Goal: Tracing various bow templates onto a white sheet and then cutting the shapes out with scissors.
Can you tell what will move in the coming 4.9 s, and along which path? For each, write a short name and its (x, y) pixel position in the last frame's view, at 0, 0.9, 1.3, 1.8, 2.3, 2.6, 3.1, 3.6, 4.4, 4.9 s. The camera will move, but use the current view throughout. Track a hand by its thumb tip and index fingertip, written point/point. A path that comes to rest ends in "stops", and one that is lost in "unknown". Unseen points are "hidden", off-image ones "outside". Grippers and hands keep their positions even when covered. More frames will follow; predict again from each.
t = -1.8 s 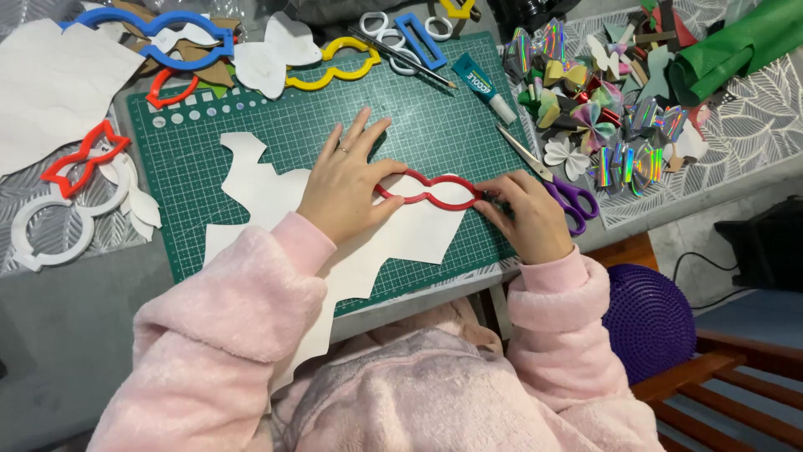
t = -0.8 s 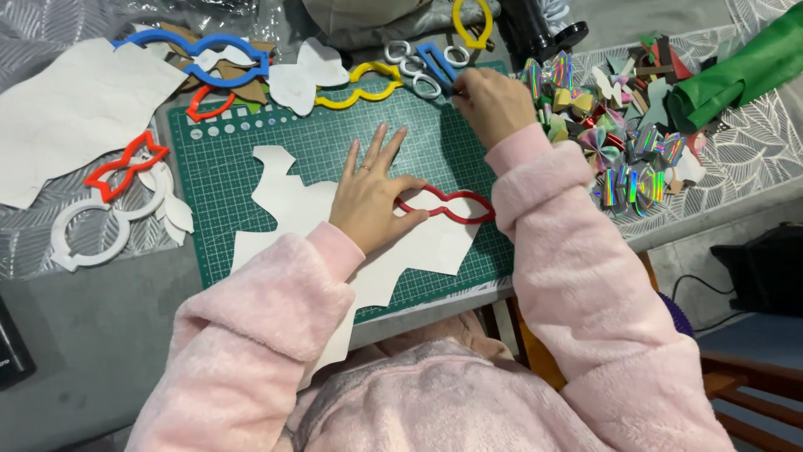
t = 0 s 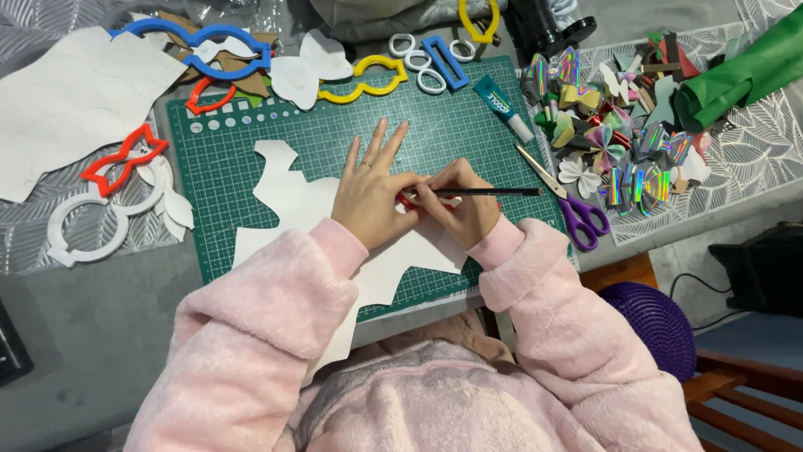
dark red bow template: (439, 201) (433, 199) (445, 201) (447, 200) (443, 200) (439, 198) (421, 201) (444, 199) stops
black pencil: (477, 192) (480, 184) (507, 157) (515, 162) (482, 187) (476, 189) (485, 201) (513, 211) (549, 192) (561, 205)
left hand: (415, 209)/(424, 190) (422, 210)/(427, 186) (431, 216)/(425, 188) (431, 216)/(427, 188) (422, 213)/(424, 191) (416, 212)/(422, 190) (426, 216)/(427, 186) (430, 216)/(426, 187) stops
right hand: (421, 190)/(440, 186) (426, 189)/(443, 186) (454, 187)/(472, 181) (462, 185)/(481, 180) (427, 189)/(444, 183) (423, 193)/(439, 186) (431, 193)/(450, 191) (456, 200)/(476, 199) (491, 193)/(507, 190) (505, 203)/(525, 202)

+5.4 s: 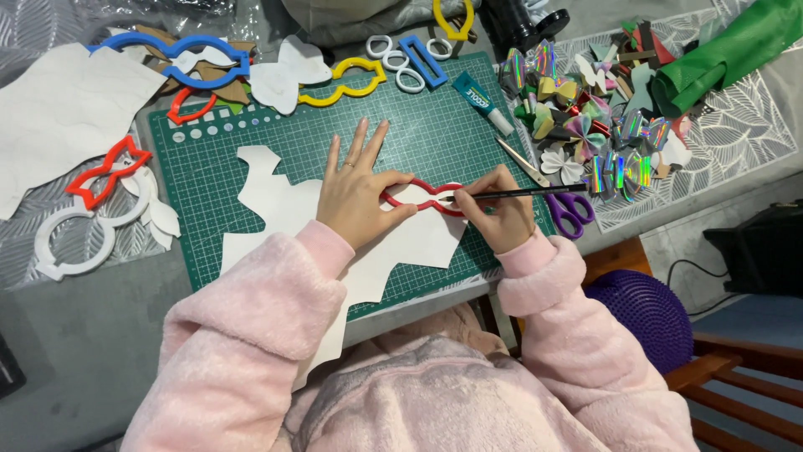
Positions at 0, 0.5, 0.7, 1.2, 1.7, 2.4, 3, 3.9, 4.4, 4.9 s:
dark red bow template: (432, 197) (432, 197) (432, 197) (433, 196) (432, 193) (423, 208) (422, 219) stops
black pencil: (514, 193) (502, 190) (512, 191) (549, 175) (565, 182) (505, 243) (501, 252) stops
left hand: (416, 214)/(410, 187) (416, 216)/(412, 185) (417, 214)/(411, 186) (416, 211)/(412, 185) (414, 210)/(413, 183) (400, 221)/(397, 183) (392, 236)/(387, 200) stops
right hand: (460, 193)/(476, 190) (452, 193)/(468, 191) (458, 194)/(474, 193) (493, 194)/(510, 187) (499, 190)/(515, 184) (476, 227)/(480, 198) (470, 237)/(476, 216) stops

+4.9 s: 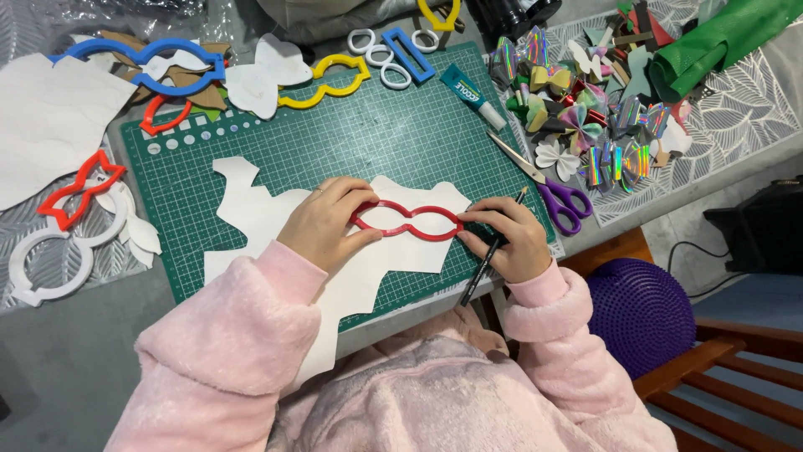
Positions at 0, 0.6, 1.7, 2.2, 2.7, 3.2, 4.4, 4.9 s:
dark red bow template: (408, 220) (410, 217) (409, 220) (408, 220) (409, 222) (390, 224) (378, 221) (410, 222)
black pencil: (492, 247) (492, 246) (493, 246) (492, 246) (498, 251) (446, 193) (434, 198) (472, 178)
left hand: (381, 238)/(372, 201) (381, 235)/(374, 198) (381, 238)/(374, 202) (381, 238)/(373, 202) (394, 239)/(387, 211) stops
right hand: (461, 235)/(465, 214) (462, 231)/(465, 210) (462, 234)/(465, 213) (461, 234)/(464, 213) (475, 226)/(470, 209) (397, 209)/(409, 198) (388, 213)/(402, 207) (426, 206)/(440, 200)

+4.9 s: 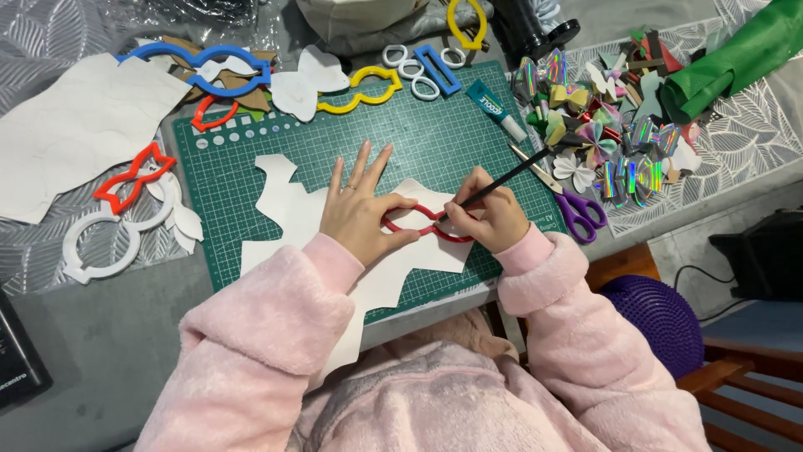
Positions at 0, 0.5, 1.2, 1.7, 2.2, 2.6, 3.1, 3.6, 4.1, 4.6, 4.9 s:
dark red bow template: (433, 223) (430, 222) (409, 223) (431, 224) (431, 224) (432, 223) (431, 223) (431, 221) (431, 221) (432, 221) (426, 215)
black pencil: (494, 185) (484, 202) (464, 221) (500, 238) (521, 213) (544, 221) (538, 220) (508, 226) (534, 213) (542, 210) (565, 236)
right hand: (448, 209)/(461, 204) (429, 211)/(446, 205) (414, 219)/(431, 212) (446, 225)/(464, 224) (468, 213)/(485, 211) (489, 222)/(506, 220) (485, 223)/(503, 220) (457, 222)/(474, 221) (477, 223)/(495, 219) (492, 220)/(509, 214) (520, 220)/(533, 211)

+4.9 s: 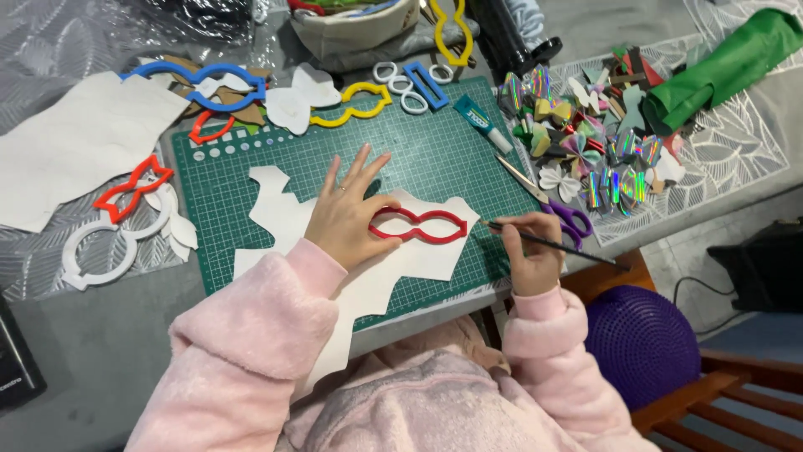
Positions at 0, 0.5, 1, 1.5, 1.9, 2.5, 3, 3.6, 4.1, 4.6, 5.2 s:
dark red bow template: (417, 226) (289, 106) (299, 109) stops
black pencil: (552, 244) (559, 262) (405, 137) (402, 121) (500, 78) (501, 276) stops
yellow bow template: (348, 105) (348, 105) (348, 105) (346, 101) (430, 91) (435, 242) (438, 248) stops
white sheet with jagged cut edges: (360, 276) (360, 276) (360, 276) (339, 256) (343, 262) (367, 270) (364, 279) (360, 295) stops
left hand: (401, 243)/(394, 213) (287, 125)/(259, 105) (342, 250)/(337, 200) (356, 282)/(354, 215) (352, 279)/(356, 211) (396, 283)/(396, 213) (413, 264)/(411, 218) (412, 271)/(411, 226) stops
right hand: (507, 229)/(520, 220) (512, 228)/(505, 216) (395, 104)/(380, 72) (386, 102)/(380, 74) (479, 94)/(479, 67) (472, 264)/(488, 235) stops

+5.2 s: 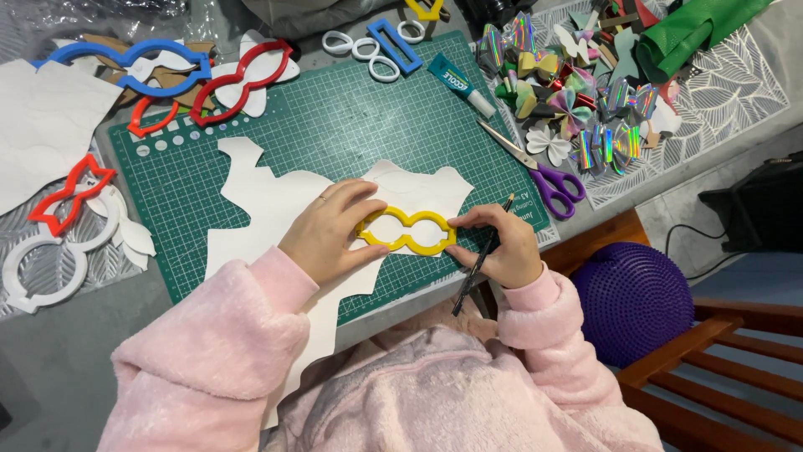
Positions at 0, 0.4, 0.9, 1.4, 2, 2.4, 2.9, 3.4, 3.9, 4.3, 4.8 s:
black pencil: (482, 256) (481, 255) (503, 205) (440, 227) (433, 222) (447, 215) (464, 189) (473, 188) (447, 212) (443, 213) (468, 245)
yellow bow template: (406, 231) (407, 231) (408, 233) (380, 228) (379, 228) (388, 227) (403, 231) (403, 231) (390, 231) (386, 231) (401, 230)
right hand: (449, 246)/(467, 214) (448, 248)/(463, 217) (452, 212)/(448, 204) (384, 228)/(389, 230) (381, 228)/(398, 221) (395, 230)/(411, 224) (414, 220)/(430, 212) (423, 214)/(439, 210) (398, 220)/(417, 214) (392, 221)/(409, 214) (413, 229)/(428, 228)

